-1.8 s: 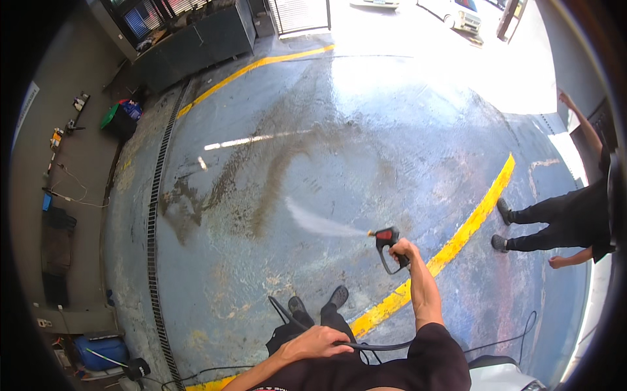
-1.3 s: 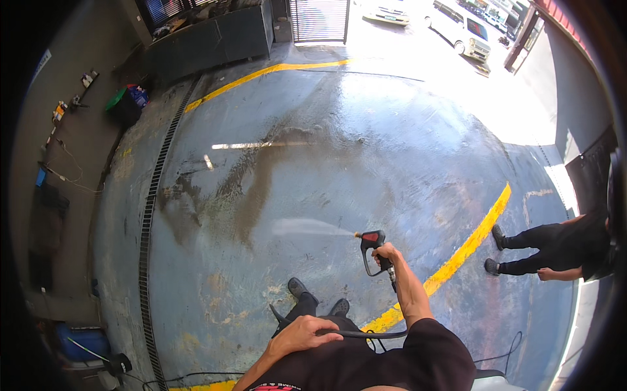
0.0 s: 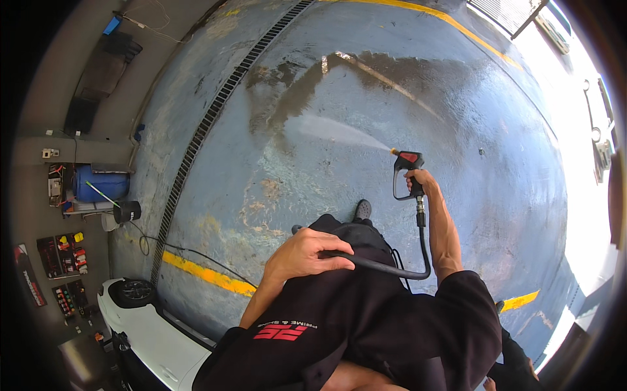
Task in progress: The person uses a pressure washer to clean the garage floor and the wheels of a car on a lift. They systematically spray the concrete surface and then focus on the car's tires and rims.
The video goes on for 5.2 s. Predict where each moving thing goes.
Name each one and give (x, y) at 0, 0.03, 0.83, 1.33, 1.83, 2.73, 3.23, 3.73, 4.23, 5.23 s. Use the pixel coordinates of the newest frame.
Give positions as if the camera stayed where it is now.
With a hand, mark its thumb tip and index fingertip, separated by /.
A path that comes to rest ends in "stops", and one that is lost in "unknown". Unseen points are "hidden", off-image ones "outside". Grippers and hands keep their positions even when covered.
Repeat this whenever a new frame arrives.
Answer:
black and red pressure washer spray gun: (409, 163) (411, 157) (363, 99) (344, 85) (335, 108) (356, 213) (306, 151) (234, 119) (242, 72) (230, 14)
black pressure washer hose: (377, 266) (376, 265) (268, 153) (233, 163) (224, 245) (229, 287) (193, 246) (167, 190) (170, 117) (172, 49)
left hand: (349, 268)/(348, 253) (349, 265)/(347, 250) (239, 150)/(241, 139) (208, 163)/(209, 152) (206, 243)/(208, 231) (214, 281)/(216, 269) (178, 239)/(178, 230) (156, 190)/(158, 183) (158, 121)/(160, 116) (144, 48)/(144, 48)
right hand: (405, 174)/(408, 176) (405, 170)/(407, 171) (355, 114)/(357, 115) (338, 101)/(342, 103) (332, 125)/(337, 124) (352, 224)/(355, 225) (302, 167)/(306, 167) (241, 126)/(243, 117) (246, 80)/(251, 72) (228, 22)/(236, 17)

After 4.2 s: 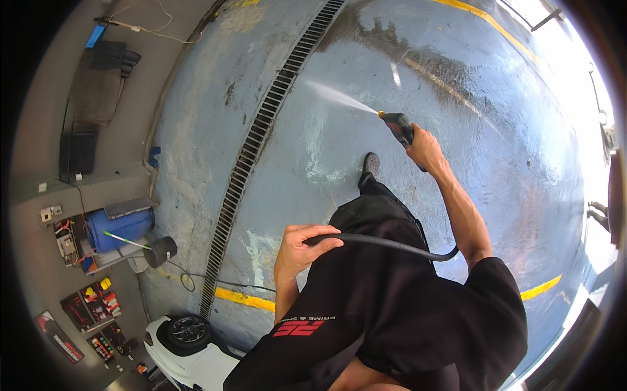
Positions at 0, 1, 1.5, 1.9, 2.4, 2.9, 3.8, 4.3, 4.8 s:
black and red pressure washer spray gun: (400, 128) (322, 13) outside (326, 22) (442, 132) (406, 107) (415, 33) (443, 13) outside
black pressure washer hose: (377, 241) (253, 65) (234, 28) (265, 54) (313, 108) (323, 106) (336, 10) outside outside
left hand: (340, 243)/(337, 232) (190, 60)/(188, 59) (178, 24)/(176, 24) (223, 34)/(223, 32) (280, 80)/(284, 79) (297, 82)/(301, 83) (311, 0)/(316, 4) outside outside
right hand: (414, 145)/(413, 131) (324, 25)/(333, 20) outside (332, 35)/(337, 29) (431, 138)/(446, 142) (403, 119)/(415, 115) (413, 38)/(423, 39) (435, 16)/(440, 18) outside

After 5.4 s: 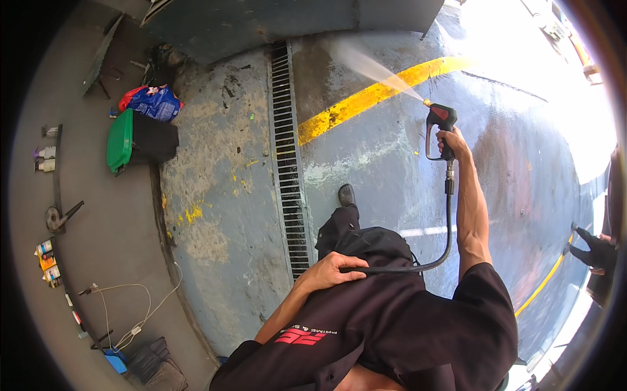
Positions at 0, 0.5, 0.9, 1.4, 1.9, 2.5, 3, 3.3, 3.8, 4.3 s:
black and red pressure washer spray gun: (442, 119) (436, 125) (434, 186) (447, 147) (452, 248) (436, 308) (447, 241) (462, 202) (469, 238) (473, 264)
black pressure washer hose: (394, 270) (394, 268) (404, 298) (401, 303) (404, 318) (413, 327) (434, 281) (446, 248) (455, 236) (485, 235)
left hand: (363, 276)/(367, 265) (362, 274)/(368, 262) (371, 298)/(377, 287) (372, 308)/(378, 297) (380, 312)/(387, 303) (404, 307)/(411, 300) (426, 259)/(427, 251) (432, 223)/(434, 217) (447, 202)/(449, 200) (486, 202)/(485, 202)
right hand: (436, 134)/(440, 131) (432, 140)/(434, 139) (434, 196)/(435, 194) (441, 163)/(444, 158) (445, 257)/(445, 257) (429, 309)/(429, 308) (442, 257)/(449, 248) (460, 222)/(465, 214) (463, 250)/(468, 246) (466, 262)/(466, 263)

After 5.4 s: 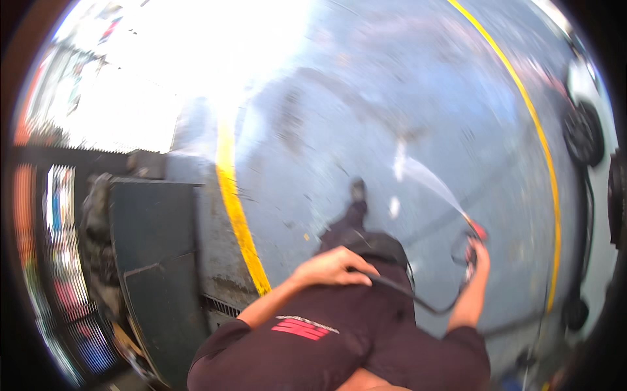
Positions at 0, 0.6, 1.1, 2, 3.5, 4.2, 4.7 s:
black and red pressure washer spray gun: (475, 234) (487, 185) (512, 142) (503, 103) (495, 40) (455, 9) (449, 38)
black pressure washer hose: (397, 286) (432, 197) (477, 132) (507, 75) (510, 13) (491, 9) (489, 45)
left hand: (367, 282)/(375, 272) (396, 183)/(404, 178) (455, 123)/(456, 124) (491, 65)/(491, 71) (502, 10)/(501, 13) (484, 9)/(479, 9) (478, 49)/(471, 51)
right hand: (472, 241)/(473, 245) (482, 191)/(483, 195) (503, 149)/(505, 151) (501, 111)/(503, 112) (497, 44)/(498, 44) (461, 14)/(459, 12) (458, 39)/(453, 36)

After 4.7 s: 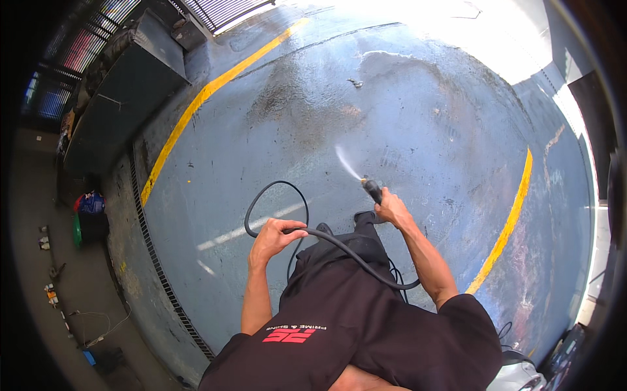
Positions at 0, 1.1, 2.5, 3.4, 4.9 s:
black and red pressure washer spray gun: (373, 191) (381, 125) (220, 113) (222, 54) (241, 106)
black pressure washer hose: (348, 251) (340, 195) (225, 193) (192, 120) (165, 107)
left hand: (307, 233)/(304, 226) (289, 185)/(288, 173) (177, 210)/(175, 210) (143, 136)/(141, 140) (158, 101)/(164, 101)
right hand: (379, 203)/(386, 196) (382, 134)/(391, 137) (227, 120)/(232, 117) (224, 62)/(229, 60) (232, 115)/(243, 113)

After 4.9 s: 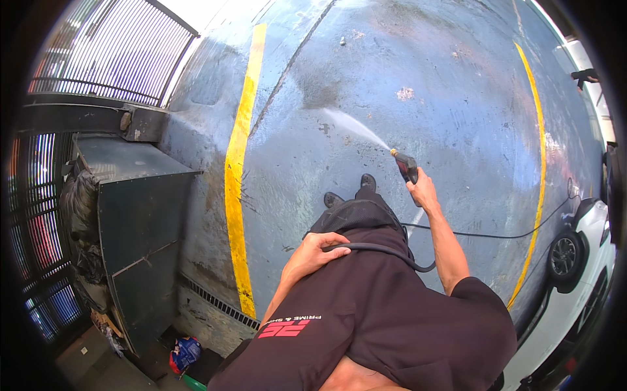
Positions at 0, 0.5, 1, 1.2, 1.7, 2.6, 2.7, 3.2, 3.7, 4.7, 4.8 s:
black and red pressure washer spray gun: (407, 167) (400, 112) (337, 81) (334, 66) (323, 37) outside outside outside (381, 39) (451, 31) (459, 33)
black pressure washer hose: (382, 248) (392, 202) (372, 149) (364, 131) (319, 80) (304, 15) (302, 11) outside outside outside outside
left hand: (348, 251)/(346, 242) (353, 207)/(350, 202) (327, 160)/(326, 158) (321, 142)/(321, 140) (278, 86)/(281, 87) (268, 16)/(271, 19) (267, 11)/(270, 15) outside outside outside outside
right hand: (410, 184)/(414, 173) (408, 128)/(411, 117) (351, 84)/(350, 82) (347, 68)/(346, 66) (335, 41)/(335, 39) (334, 3)/outside (334, 1)/outside outside (372, 40)/(372, 42) (443, 29)/(443, 32) (450, 30)/(450, 34)

